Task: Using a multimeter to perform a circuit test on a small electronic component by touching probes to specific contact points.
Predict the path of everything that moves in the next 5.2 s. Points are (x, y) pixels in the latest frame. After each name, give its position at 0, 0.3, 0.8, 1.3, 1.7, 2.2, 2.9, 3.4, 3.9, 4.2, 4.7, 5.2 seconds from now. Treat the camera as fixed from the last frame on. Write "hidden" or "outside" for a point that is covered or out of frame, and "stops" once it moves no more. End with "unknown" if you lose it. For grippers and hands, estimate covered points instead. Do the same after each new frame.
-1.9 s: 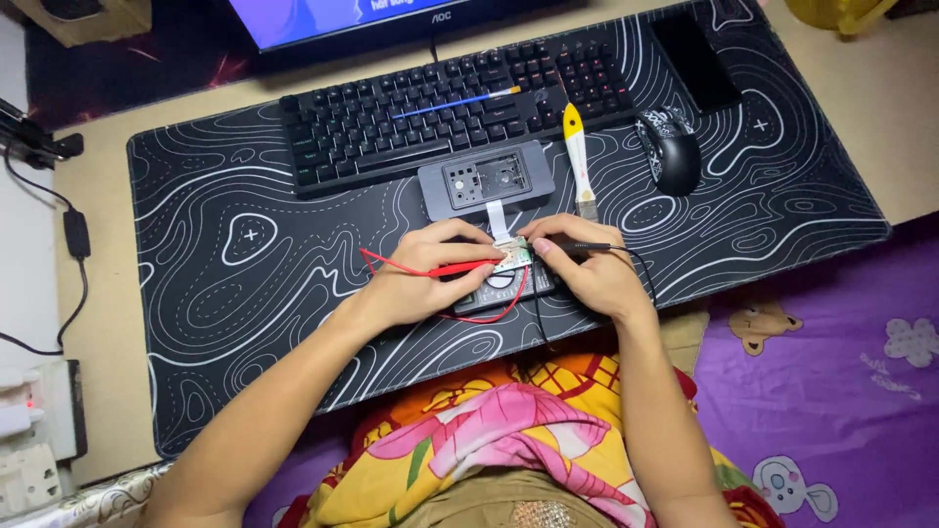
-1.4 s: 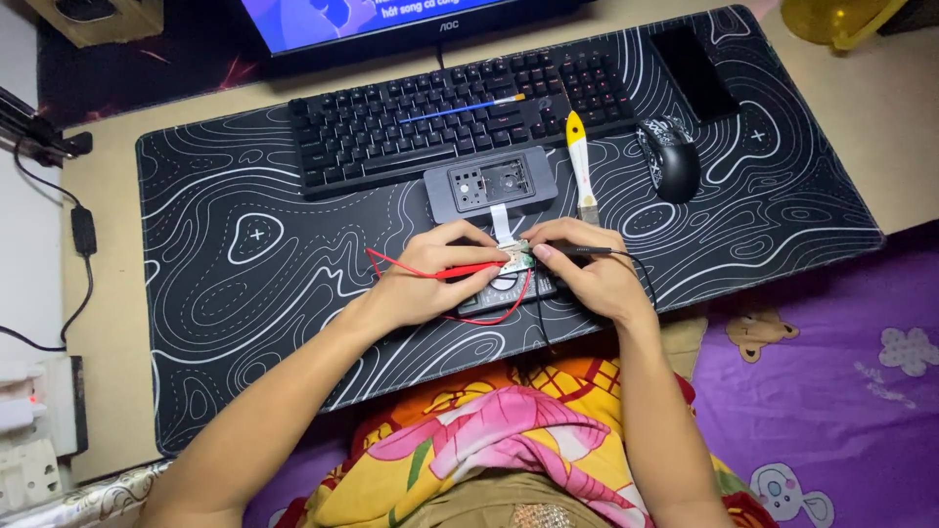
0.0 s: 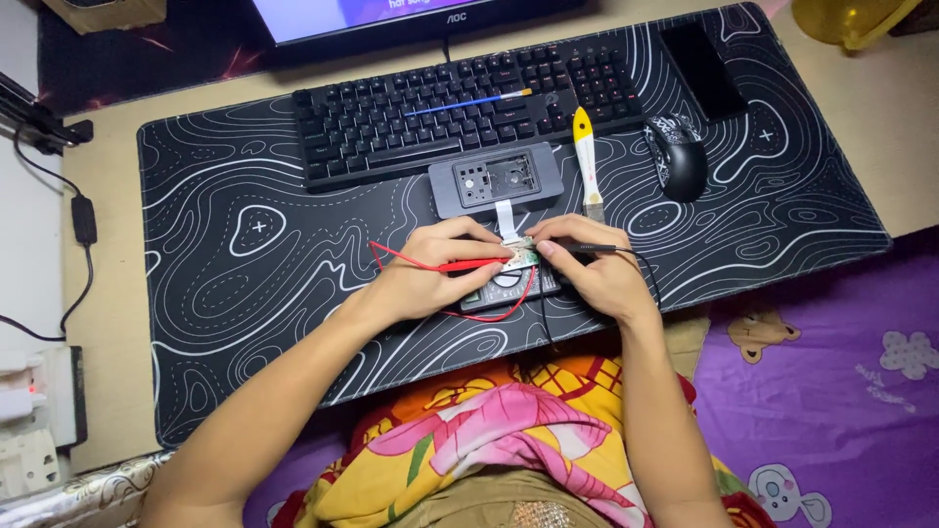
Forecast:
red multimeter probe: (469, 264) (467, 263) (468, 264) (468, 264) (476, 268) (477, 278) (480, 279) (478, 276) (477, 275) (476, 269) (481, 278) (482, 281)

